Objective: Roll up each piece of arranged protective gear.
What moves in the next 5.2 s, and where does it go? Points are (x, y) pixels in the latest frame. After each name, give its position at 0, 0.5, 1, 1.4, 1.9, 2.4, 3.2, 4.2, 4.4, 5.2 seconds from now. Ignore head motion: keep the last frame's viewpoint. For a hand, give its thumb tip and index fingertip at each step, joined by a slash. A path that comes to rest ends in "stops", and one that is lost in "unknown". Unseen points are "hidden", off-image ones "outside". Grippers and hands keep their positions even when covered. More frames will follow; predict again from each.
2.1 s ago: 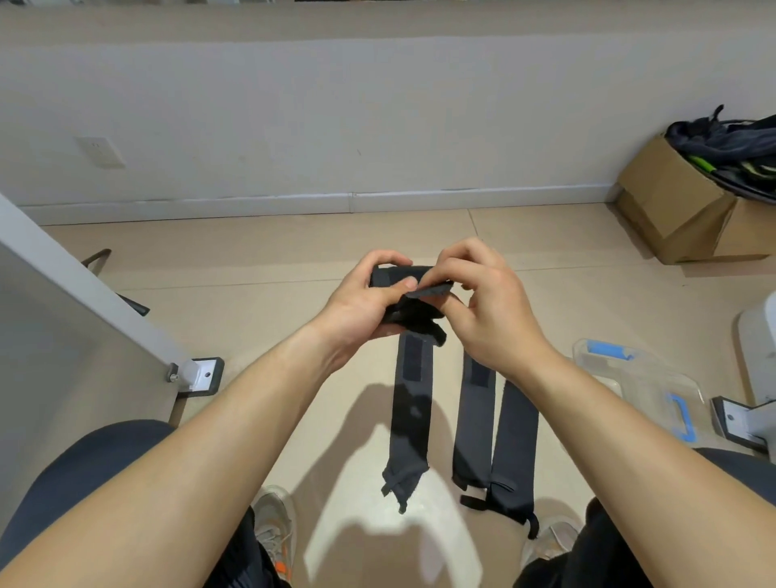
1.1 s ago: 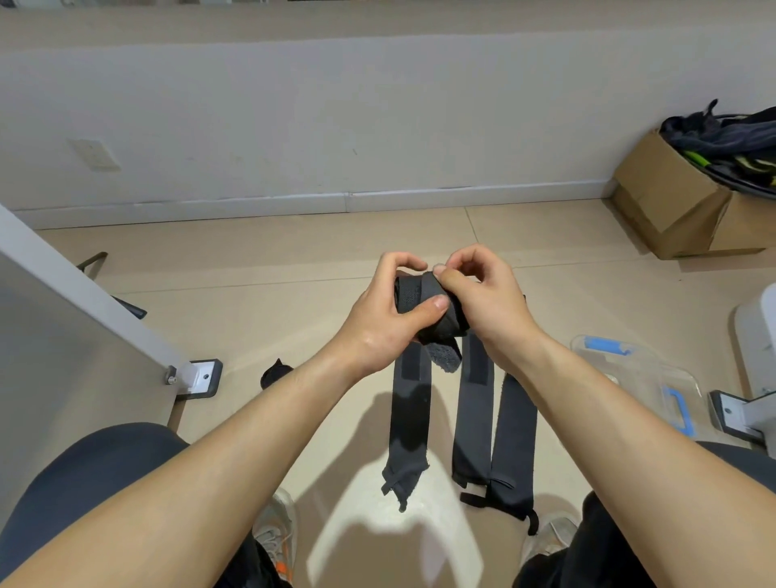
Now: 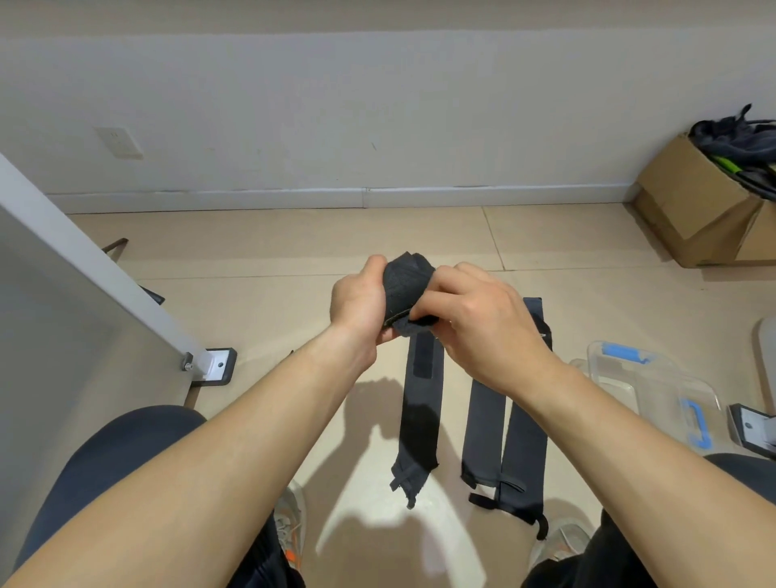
black wrist wrap with yellow marking: (407, 289) (428, 294) (437, 312) (433, 320) (379, 364) (340, 404) (334, 371) stops
black wrist wrap with small white label: (421, 398) (421, 398) (421, 398) (421, 398) (421, 398) (421, 398) (421, 398) (418, 370) (423, 367) (430, 369)
left hand: (387, 265)/(399, 278) (412, 262)/(409, 281) (425, 277)/(438, 297) (431, 289)/(431, 290) (359, 326)/(366, 361) (323, 376)/(336, 398) (325, 392)/(326, 373) (409, 446)/(396, 443) (413, 442)/(408, 456) (419, 356)/(421, 360)
right hand: (430, 311)/(420, 313) (424, 305)/(438, 292) (428, 294)/(424, 284) (428, 286)/(429, 304) (377, 323)/(379, 337) (343, 374)/(347, 400) (324, 374)/(341, 361) (428, 435)/(440, 432) (425, 435)/(436, 440) (458, 378)/(430, 348)

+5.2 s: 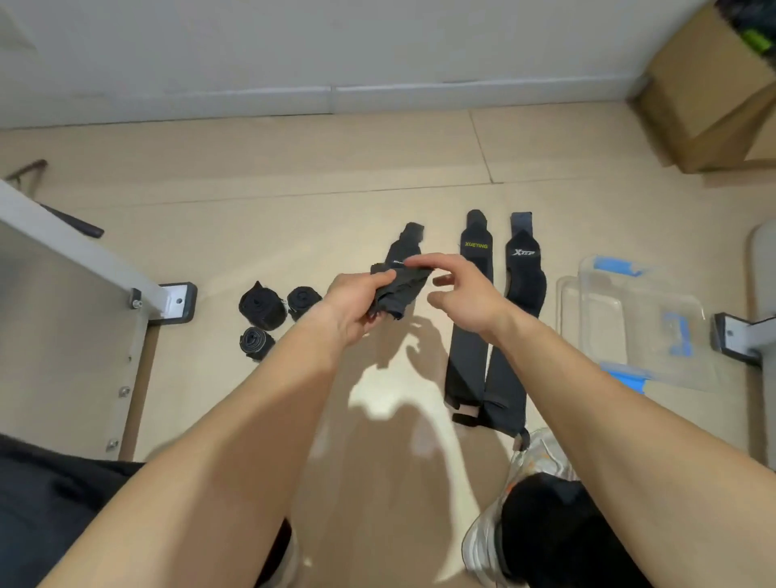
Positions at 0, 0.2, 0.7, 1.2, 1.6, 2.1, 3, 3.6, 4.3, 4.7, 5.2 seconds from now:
black wrist wrap with small white label: (400, 281) (398, 282) (414, 290) (409, 230) (408, 217) (420, 215) (413, 240) (415, 252) (409, 246) (409, 257) (420, 271)
left hand: (395, 277)/(397, 281) (392, 256)/(393, 256) (351, 146)/(400, 180) (377, 134)/(396, 163) (376, 103)/(367, 110) (407, 128)/(408, 137) (394, 147)/(400, 143) (401, 144)/(386, 128) (389, 151)/(375, 138) (383, 147)/(392, 135) (419, 172)/(412, 173)
right hand: (440, 299)/(407, 267) (414, 273)/(404, 252) (434, 153)/(432, 151) (420, 174)/(420, 160) (453, 157)/(432, 136) (468, 154)/(436, 136) (432, 164)/(419, 144) (432, 140)/(442, 126) (432, 145)/(413, 153) (410, 169)/(427, 136) (405, 190)/(423, 166)

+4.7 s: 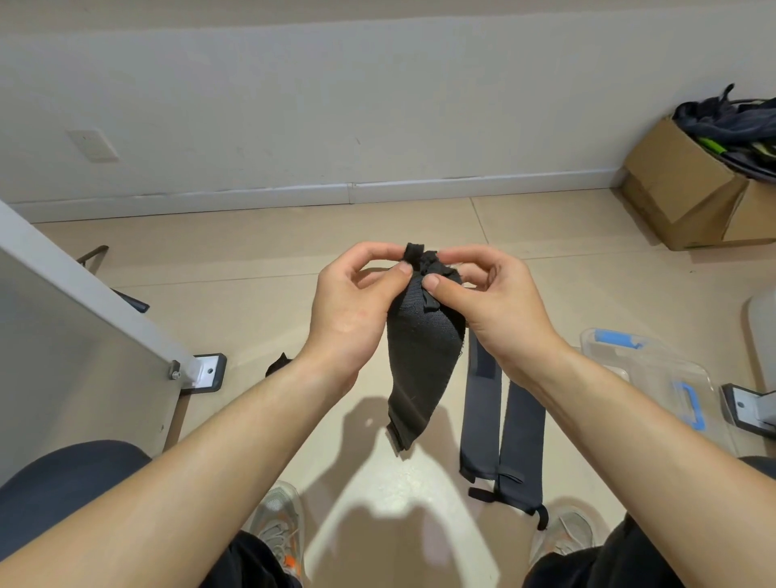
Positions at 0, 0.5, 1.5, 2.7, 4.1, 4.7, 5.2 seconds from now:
black wrist wrap with small white label: (424, 344) (433, 356) (431, 376) (425, 350) (404, 340) (436, 351) (421, 341)
left hand: (404, 265)/(410, 258) (431, 283)/(425, 280) (420, 282)/(424, 286) (415, 286)/(424, 275) (417, 286)/(418, 285) (423, 298)/(420, 280) (412, 287)/(428, 287)
right hand: (424, 280)/(436, 256) (421, 295)/(434, 279) (430, 305)/(434, 294) (436, 281)/(427, 269) (417, 280)/(413, 287) (436, 276)/(418, 278) (431, 278)/(405, 266)

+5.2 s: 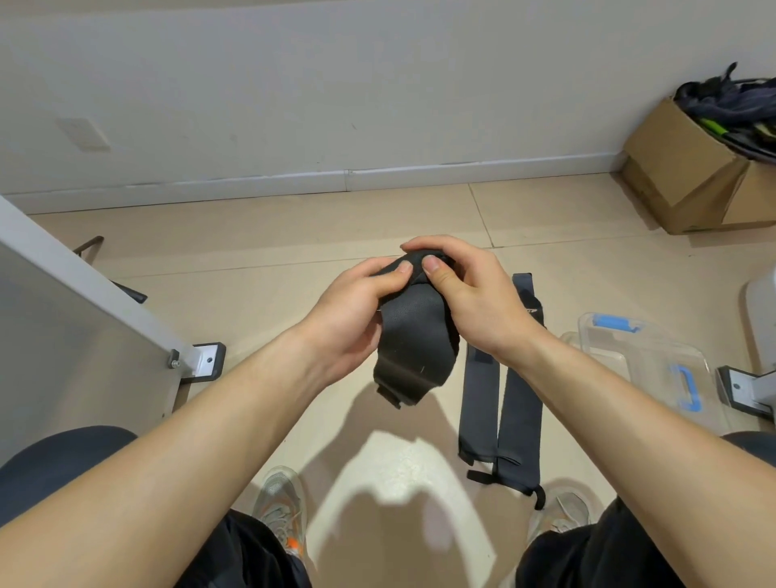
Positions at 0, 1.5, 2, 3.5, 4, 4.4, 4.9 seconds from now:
black wrist wrap with small white label: (417, 324) (405, 335) (420, 325) (419, 319) (427, 320) (414, 324) (426, 319)
left hand: (408, 269)/(424, 269) (416, 274)/(405, 261) (419, 243)/(417, 265) (410, 251)/(417, 259) (425, 257)/(406, 254) (419, 262)/(407, 258) (420, 248)/(424, 262)
right hand: (427, 259)/(401, 248) (425, 255)/(409, 274) (425, 255)/(419, 264) (420, 256)/(419, 252) (430, 240)/(422, 260) (418, 257)/(413, 262) (419, 253)/(422, 261)

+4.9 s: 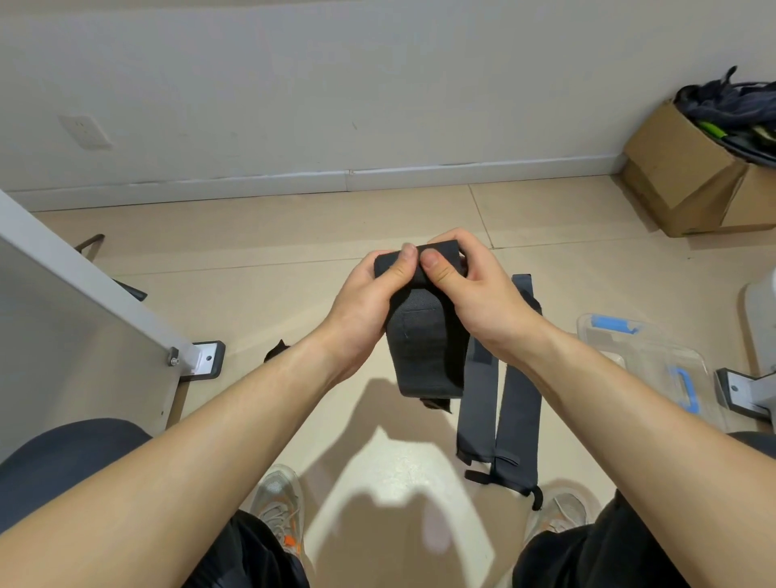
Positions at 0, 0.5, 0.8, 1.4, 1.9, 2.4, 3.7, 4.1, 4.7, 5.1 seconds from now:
black wrist wrap with small white label: (424, 318) (421, 318) (418, 322) (420, 318) (417, 314) (410, 312) (419, 304) (398, 293) (356, 277) (377, 262)
left hand: (419, 247)/(423, 260) (418, 263)/(400, 247) (414, 259)/(395, 246) (414, 244)/(438, 265) (414, 259)/(406, 251) (409, 248)/(409, 259) (422, 247)/(407, 249) (383, 225)/(406, 250) (298, 201)/(320, 217) (372, 210)/(371, 226)
right hand: (418, 251)/(421, 259) (428, 231)/(402, 260) (434, 237)/(410, 258) (421, 245)/(415, 258) (431, 228)/(400, 258) (412, 253)/(411, 244) (423, 234)/(420, 257) (422, 243)/(423, 237) (397, 323)/(425, 347) (413, 264)/(424, 239)

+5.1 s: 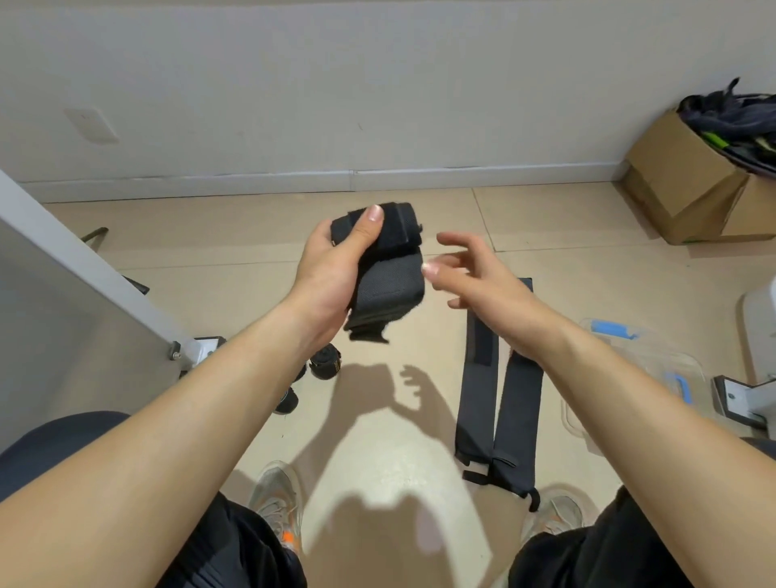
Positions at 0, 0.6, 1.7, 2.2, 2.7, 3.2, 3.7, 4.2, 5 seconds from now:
black wrist wrap with small white label: (384, 261) (430, 300) (427, 298) (407, 284) (380, 260) (395, 259) (424, 300) (415, 303) (373, 266)
left hand: (382, 209)/(378, 225) (437, 273)/(421, 251) (436, 291)/(413, 258) (397, 247)/(411, 257) (377, 217)/(352, 224) (396, 240)/(376, 219) (436, 297)/(429, 257) (417, 268)/(425, 282) (368, 239)/(362, 250)
right hand: (422, 263)/(431, 239) (430, 247)/(424, 260) (431, 256)/(428, 266) (423, 265)/(425, 254) (403, 293)/(423, 312) (416, 294)/(429, 300) (435, 252)/(405, 276) (411, 269)/(408, 277) (406, 313)/(413, 300)

